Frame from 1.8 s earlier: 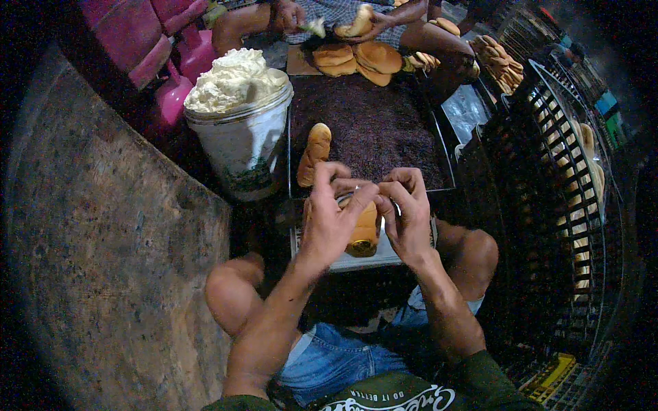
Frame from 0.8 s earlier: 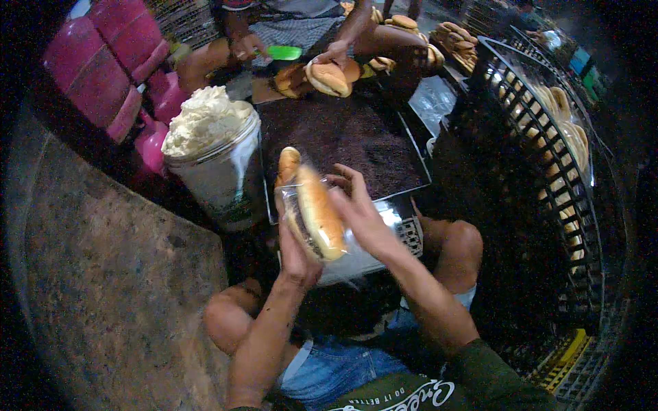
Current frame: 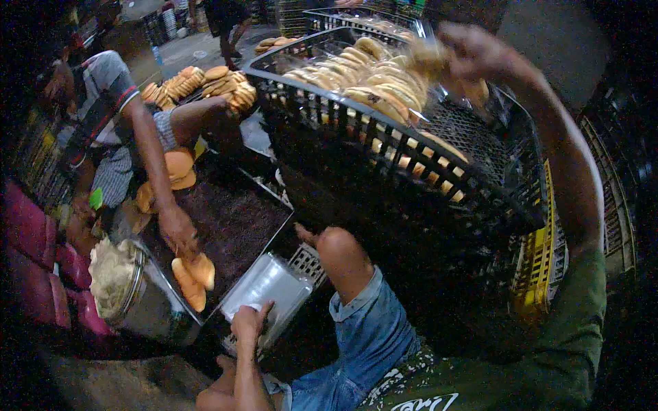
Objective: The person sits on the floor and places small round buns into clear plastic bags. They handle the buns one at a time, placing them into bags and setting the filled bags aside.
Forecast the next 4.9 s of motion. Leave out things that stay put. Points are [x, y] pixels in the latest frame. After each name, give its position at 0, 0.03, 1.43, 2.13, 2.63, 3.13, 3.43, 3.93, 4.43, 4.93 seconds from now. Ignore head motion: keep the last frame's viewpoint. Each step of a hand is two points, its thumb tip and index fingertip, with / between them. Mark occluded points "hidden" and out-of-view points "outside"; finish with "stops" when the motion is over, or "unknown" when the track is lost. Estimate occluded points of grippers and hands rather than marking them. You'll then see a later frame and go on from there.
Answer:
bun in clear plastic bag: [432, 59] [446, 86] hidden hidden hidden hidden hidden hidden hidden hidden
filled golden bun: [200, 269] [200, 269] [195, 268] [211, 259] [197, 293] [425, 47] hidden hidden hidden hidden
clear plastic bag: [265, 295] [270, 294] [157, 320] [193, 270] [206, 284] [429, 55] hidden hidden hidden hidden
filled golden bun: hidden hidden hidden [188, 266] [188, 266] [188, 266] [188, 266] [188, 266] [187, 267] [257, 234]
clear plastic bag: hidden hidden hidden hidden hidden [262, 287] [265, 291] [181, 264] [131, 310] [191, 288]
left hand: [271, 304]/[254, 321] [266, 308]/[249, 324] [121, 341]/[133, 334] [157, 315]/[159, 288] [181, 307]/[189, 291] [270, 305]/[255, 317] [262, 304]/[261, 317] [155, 311]/[178, 294] [135, 339]/[151, 333] [146, 321]/[153, 315]
right hand: [442, 72]/[434, 52] [445, 92]/[438, 71] [213, 295]/[200, 261] [224, 233]/[220, 216] [210, 305]/[190, 273] [423, 90]/[422, 45] [401, 110]/[398, 89] [212, 275]/[210, 273] [201, 288]/[194, 260] [269, 198]/[257, 189]

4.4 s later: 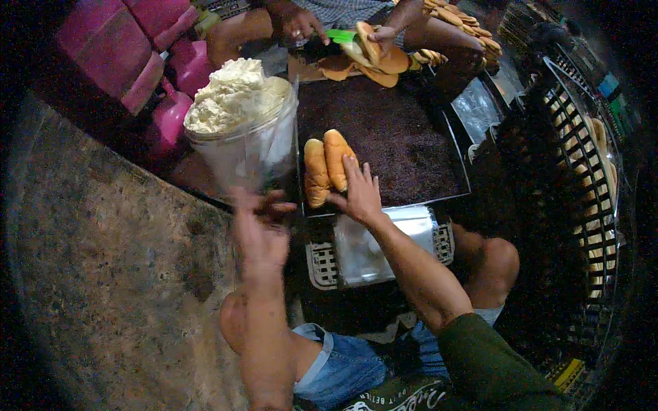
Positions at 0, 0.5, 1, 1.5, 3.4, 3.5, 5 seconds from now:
filled golden bun: [338, 158] [462, 198] [450, 148] [439, 165] stops
clear plastic bag: [252, 154] [338, 183] [272, 162] [277, 176] [307, 187] [310, 184] [389, 201]
filled golden bun: [366, 44] [366, 44] [366, 44] [340, 159] [471, 237] [481, 238] [442, 225]
left hand: [228, 186]/[254, 193] [258, 178]/[267, 176] [247, 179]/[268, 174] [215, 168]/[238, 157] [269, 176]/[291, 178] [270, 175]/[295, 177] [280, 186]/[326, 178]
right hand: [334, 187]/[350, 158] [509, 184]/[486, 161] [470, 166]/[480, 159] [335, 191]/[355, 157] [507, 225]/[490, 183] [527, 226]/[505, 180] [486, 222]/[468, 186]

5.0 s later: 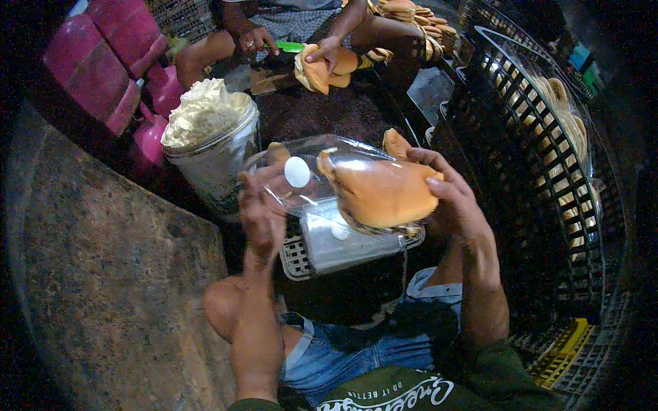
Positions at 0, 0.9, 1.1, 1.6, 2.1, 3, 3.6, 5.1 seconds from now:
clear plastic bag: [331, 177] [312, 174] [302, 170] [614, 128] hidden hidden hidden hidden
filled golden bun: [382, 191] [324, 172] [304, 171] [611, 120] hidden hidden hidden hidden
filled golden bun: [313, 70] [313, 70] [313, 70] [313, 70] [313, 70] [313, 70] [293, 153] [311, 177]
clear plastic bag: hidden hidden hidden [358, 227] [354, 228] [347, 169] [237, 176] [309, 181]
left hand: [237, 176]/[278, 167] [296, 184]/[306, 173] [271, 178]/[295, 169] [354, 233]/[328, 238] [355, 233]/[331, 236] [311, 162]/[325, 164] [205, 172]/[209, 184] [278, 182]/[277, 180]
right hand: [427, 181]/[410, 155] [367, 196]/[388, 165] [355, 201]/[364, 177] [605, 164]/[612, 130] [529, 62]/[522, 51] [408, 196]/[404, 193] [303, 174]/[315, 163] [328, 187]/[324, 157]

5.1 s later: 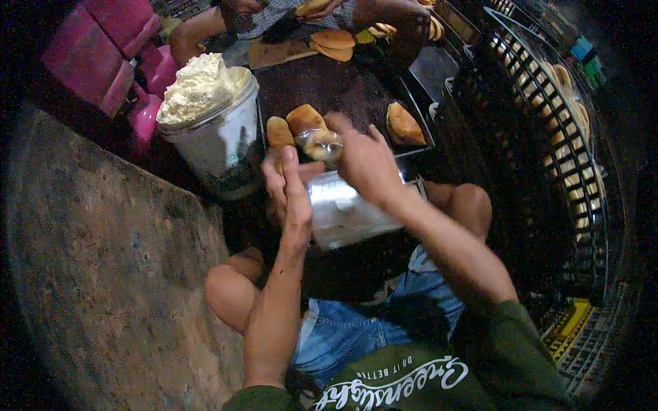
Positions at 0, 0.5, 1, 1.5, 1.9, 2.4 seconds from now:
filled golden bun: [323, 146] [617, 131] [582, 167] hidden hidden hidden
clear plastic bag: [321, 149] [624, 133] [587, 167] hidden hidden hidden
filled golden bun: [303, 120] [303, 120] [303, 120] [303, 120] [303, 120] [322, 112]
clear plastic bag: hidden [368, 198] [354, 203] [313, 133] [291, 160] [255, 152]
left hand: [290, 150]/[287, 149] [376, 214]/[349, 210] [352, 217]/[332, 225] [326, 144]/[327, 175] [225, 154]/[236, 153] [181, 160]/[215, 141]
right hand: [340, 156]/[337, 125] [623, 161]/[628, 135] [596, 157]/[586, 171] [354, 134]/[357, 118] [366, 139]/[357, 156] [336, 130]/[342, 111]

